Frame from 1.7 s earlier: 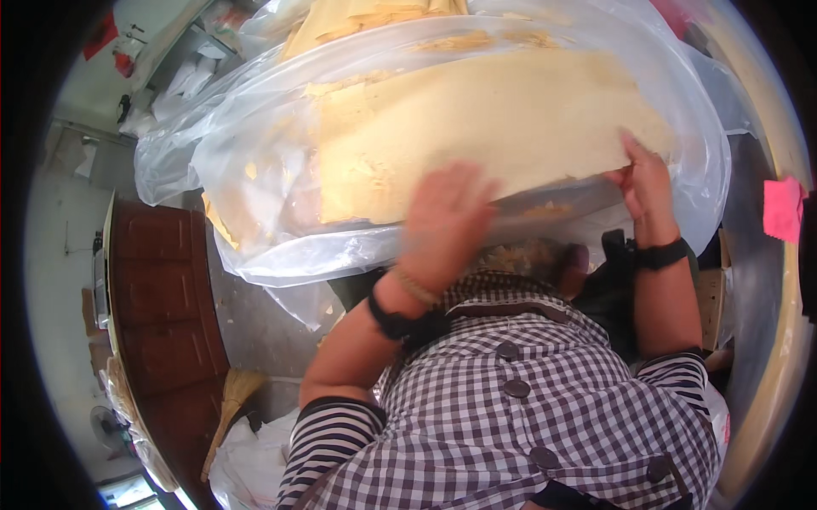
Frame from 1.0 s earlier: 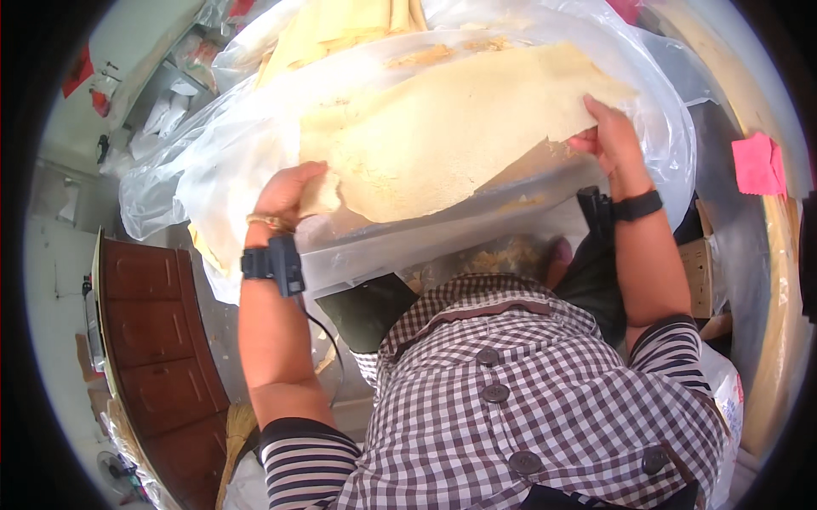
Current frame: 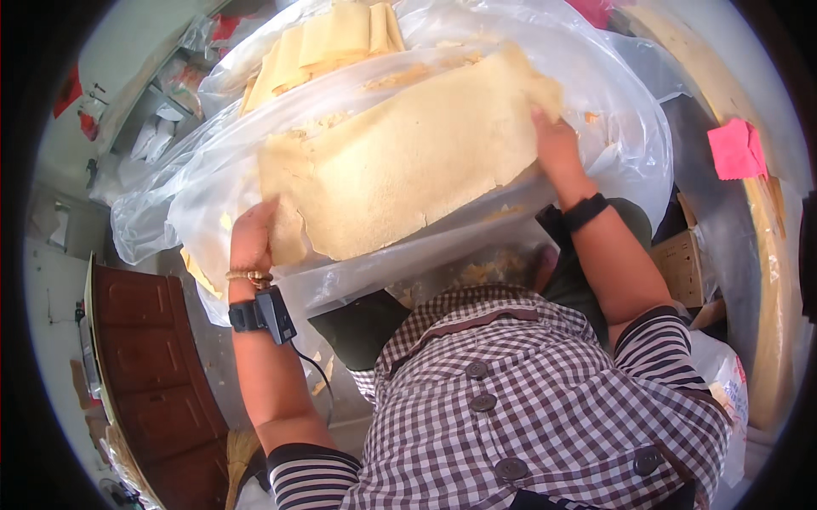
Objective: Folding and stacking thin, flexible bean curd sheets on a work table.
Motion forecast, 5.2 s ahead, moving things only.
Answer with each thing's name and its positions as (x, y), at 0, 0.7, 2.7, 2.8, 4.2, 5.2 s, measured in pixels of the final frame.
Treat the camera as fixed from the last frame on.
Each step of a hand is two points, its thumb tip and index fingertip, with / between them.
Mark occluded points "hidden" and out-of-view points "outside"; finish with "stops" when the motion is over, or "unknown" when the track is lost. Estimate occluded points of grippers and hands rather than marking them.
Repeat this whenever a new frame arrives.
wide yellow bean curd sheet: (408, 156) (427, 142) (446, 169) (447, 166) (440, 157) (291, 52)
left hand: (272, 201)/(282, 200) (413, 130)/(415, 163) (387, 203)/(387, 194) (382, 191)/(383, 187) (417, 178)/(433, 159) (385, 199)/(387, 164)
right hand: (529, 110)/(530, 109) (439, 205)/(438, 164) (507, 163)/(498, 159) (506, 158)/(498, 156) (488, 152)/(489, 122) (497, 151)/(499, 131)

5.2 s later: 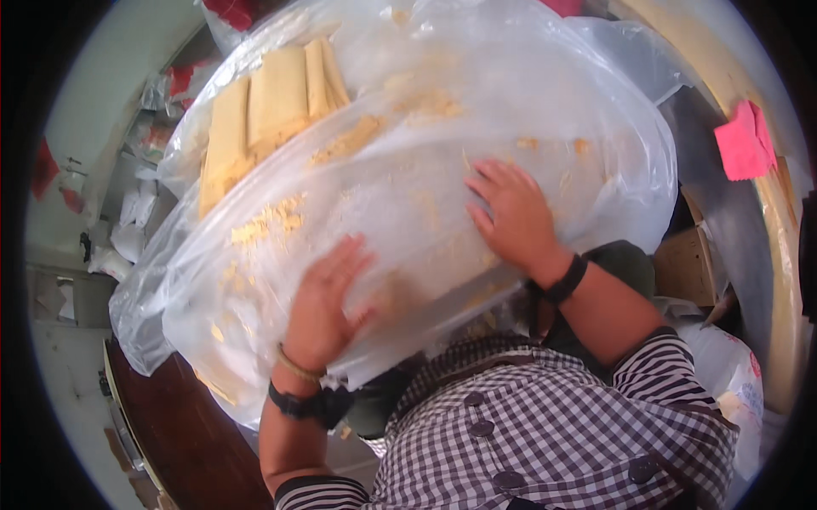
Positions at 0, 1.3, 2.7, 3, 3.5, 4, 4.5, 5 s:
wide yellow bean curd sheet: (230, 127) (230, 127) (230, 127) (230, 127) (230, 127) (230, 127) (230, 127) (265, 129)
stack of folded bean curd sheets: (271, 108) (271, 108) (271, 108) (271, 108) (271, 108) (271, 108) (271, 108) (288, 118)
large translucent plastic sheet: (402, 210) (337, 244) (419, 200) (406, 268) (438, 330) (338, 236) stops
left hand: (362, 294)/(355, 253) (365, 362)/(357, 316) (313, 269)/(327, 271) (280, 302)/(294, 309) (391, 438)/(396, 424) (267, 295)/(283, 309) (273, 262)/(277, 280) (252, 220)/(278, 232)
right hand: (475, 207)/(474, 182) (487, 237)/(483, 225) (663, 295)/(660, 309) (692, 342)/(694, 348) (721, 367)/(721, 371) (552, 164)/(555, 192) (453, 136)/(478, 131) (409, 102)/(415, 121)

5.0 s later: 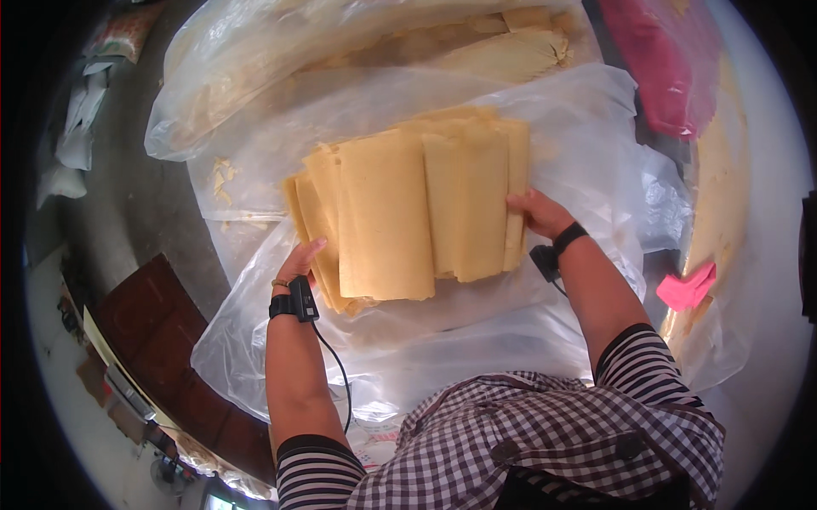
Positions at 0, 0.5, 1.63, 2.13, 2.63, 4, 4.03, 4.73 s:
wide yellow bean curd sheet: (384, 214) (375, 215) (389, 209) (319, 162) (328, 135) stops
stack of folded bean curd sheets: (411, 208) (403, 200) (401, 197) (345, 153) (349, 138) stops
narrow folded bean curd sheet: hidden hidden hidden hidden (428, 214) (426, 232) (428, 240) (397, 119)
left hand: (319, 240)/(330, 231) (342, 247)/(350, 233) (331, 234)/(348, 228) (266, 222)/(284, 214) (247, 174)/(258, 173) (268, 206)/(268, 200) (266, 208)/(265, 201) (246, 223)/(226, 218)
right hand: (506, 198)/(493, 184) (492, 206)/(475, 188) (506, 199)/(483, 182) (499, 136)/(468, 130) (447, 101)/(441, 103) (441, 242)/(430, 237) (443, 251)/(431, 245) (454, 161)/(460, 138)

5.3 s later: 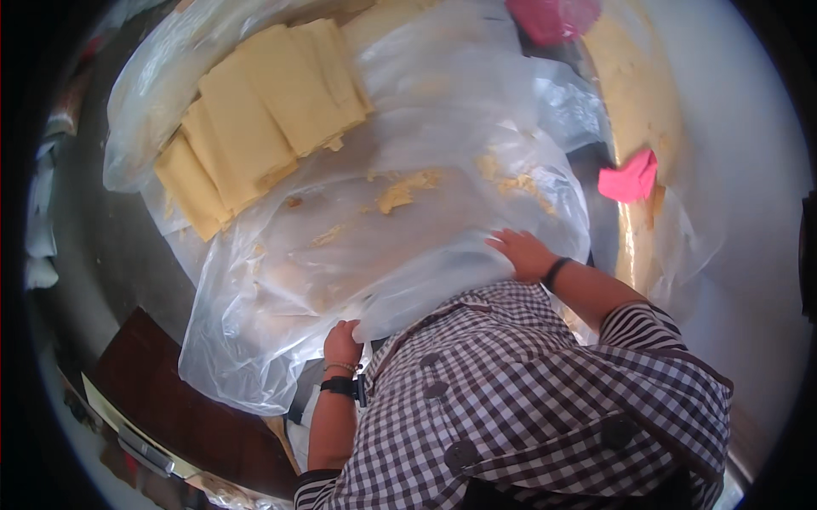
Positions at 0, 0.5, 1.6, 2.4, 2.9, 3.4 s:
large translucent plastic sheet: (389, 223) (415, 222) (452, 288) (446, 296) (436, 324) (486, 314)
left hand: (362, 337)/(356, 320) (385, 371)/(374, 357) (385, 417)/(385, 414) (405, 406)/(399, 380) (422, 426)/(421, 418) (379, 395)/(371, 393)
right hand: (510, 266)/(492, 242) (530, 302)/(522, 297) (525, 349)/(522, 350) (554, 357)/(549, 345) (567, 372)/(564, 354) (589, 285)/(587, 275)

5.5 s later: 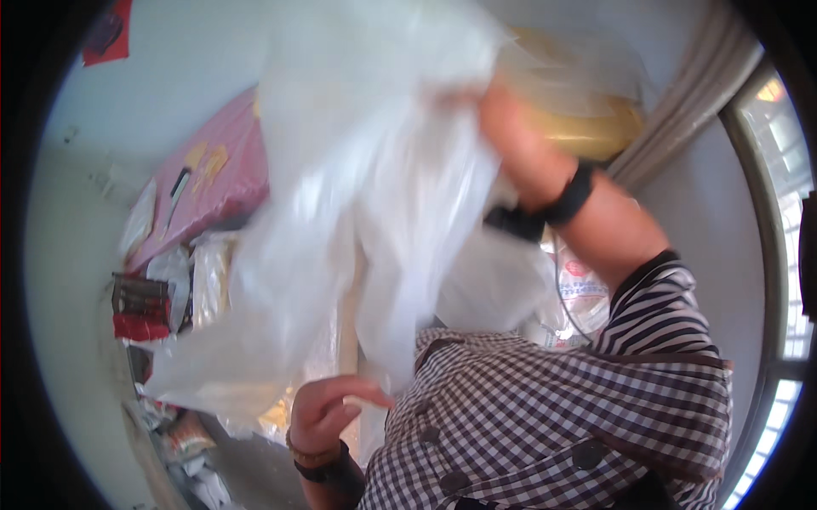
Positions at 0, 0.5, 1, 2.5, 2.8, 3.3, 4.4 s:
large translucent plastic sheet: (351, 204) (470, 23) (470, 23) (470, 23) hidden hidden hidden
left hand: (357, 403)/(371, 380) (359, 346)/(364, 334) (399, 398)/(398, 392) (487, 453)/(493, 451) (488, 453)/(492, 450) (481, 498)/(487, 494) outside

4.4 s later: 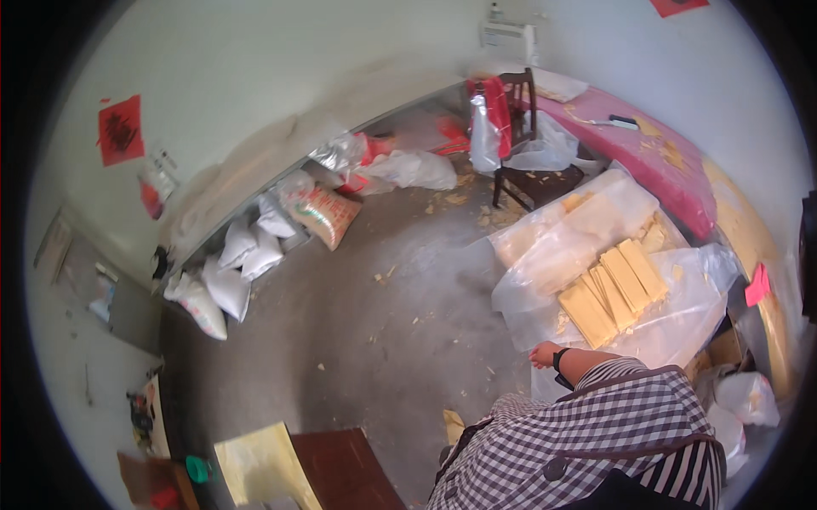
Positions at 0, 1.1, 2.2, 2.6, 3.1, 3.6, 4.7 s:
left hand: (434, 451)/(432, 453) (339, 331)/(341, 336) (313, 328)/(314, 332) (317, 289)/(318, 294) (322, 268)/(323, 274) (311, 238)/(312, 244) (324, 154)/(324, 156)
right hand: (530, 359)/(530, 361) (448, 258)/(449, 261) (269, 131)/(264, 120) (299, 94)/(296, 88) (353, 179)/(353, 181) (350, 182)/(351, 185) (368, 107)/(368, 105)

